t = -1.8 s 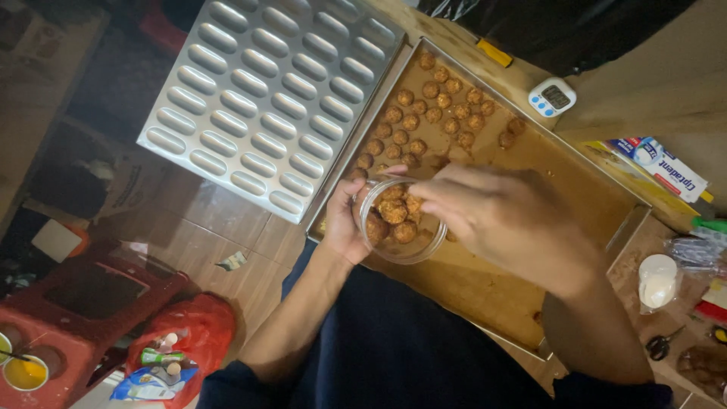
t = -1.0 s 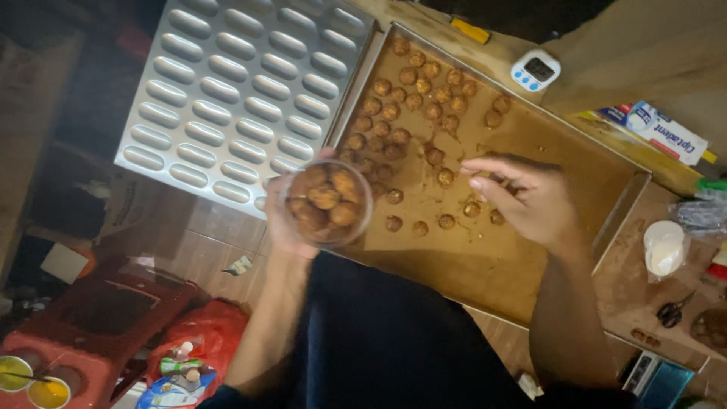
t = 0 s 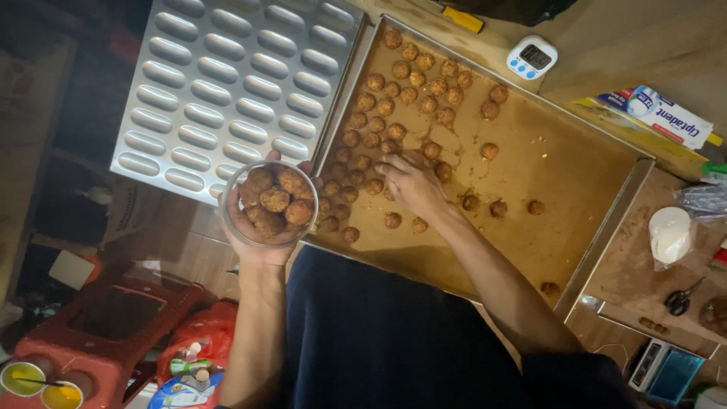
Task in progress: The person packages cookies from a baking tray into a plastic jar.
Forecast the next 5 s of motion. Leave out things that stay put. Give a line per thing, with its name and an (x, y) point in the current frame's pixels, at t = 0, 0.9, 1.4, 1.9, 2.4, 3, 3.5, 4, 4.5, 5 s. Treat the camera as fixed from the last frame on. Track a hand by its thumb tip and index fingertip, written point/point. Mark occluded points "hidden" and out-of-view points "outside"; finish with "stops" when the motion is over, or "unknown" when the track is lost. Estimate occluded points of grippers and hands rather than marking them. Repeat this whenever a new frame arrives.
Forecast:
clear plastic jar: (270, 203) (284, 204) (309, 207) (312, 208) (313, 209) (315, 206) (316, 206) (331, 207) (347, 205) (353, 212)
round golden-brown cookie: (396, 133) (396, 133) hidden hidden hidden hidden (415, 134) (428, 147) (356, 195) hidden
left hand: (225, 185)/(273, 156) (237, 180)/(288, 155) (264, 183)/(312, 158) (266, 185)/(314, 160) (265, 185)/(312, 159) (267, 183)/(315, 158) (268, 183)/(317, 159) (281, 182)/(330, 158) (302, 180)/(347, 160) (313, 183)/(356, 164)
right hand: (394, 180)/(381, 173) (392, 173)/(381, 167) (404, 146)/(383, 135) (401, 151)/(385, 136) (408, 153)/(384, 136) (409, 153)/(387, 136) (412, 140)/(408, 129) (444, 148)/(431, 135) (367, 233)/(372, 220) (333, 230)/(321, 219)

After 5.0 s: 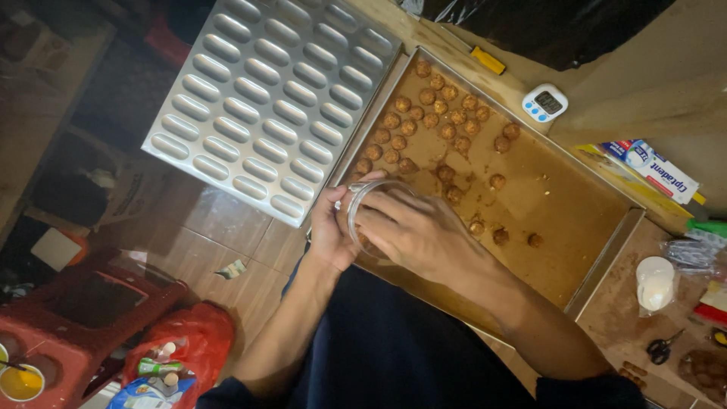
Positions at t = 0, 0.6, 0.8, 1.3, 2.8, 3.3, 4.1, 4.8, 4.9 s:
clear plastic jar: (375, 218) (381, 219) (382, 219) (380, 219) (711, 130) (564, 269) outside outside (680, 206)
left hand: (341, 187)/(383, 174) (348, 185)/(389, 175) (350, 186)/(391, 175) (346, 187)/(388, 174) (625, 121)/(713, 97) (534, 221)/(592, 202) outside (634, 205)/(642, 151) (601, 211)/(615, 163)
right hand: (365, 229)/(357, 216) (382, 228)/(373, 208) (384, 229)/(376, 218) (395, 236)/(374, 214) (505, 259)/(506, 237) (508, 275)/(509, 248) (502, 276)/(507, 255) (509, 276)/(511, 255) (532, 269)/(532, 246)

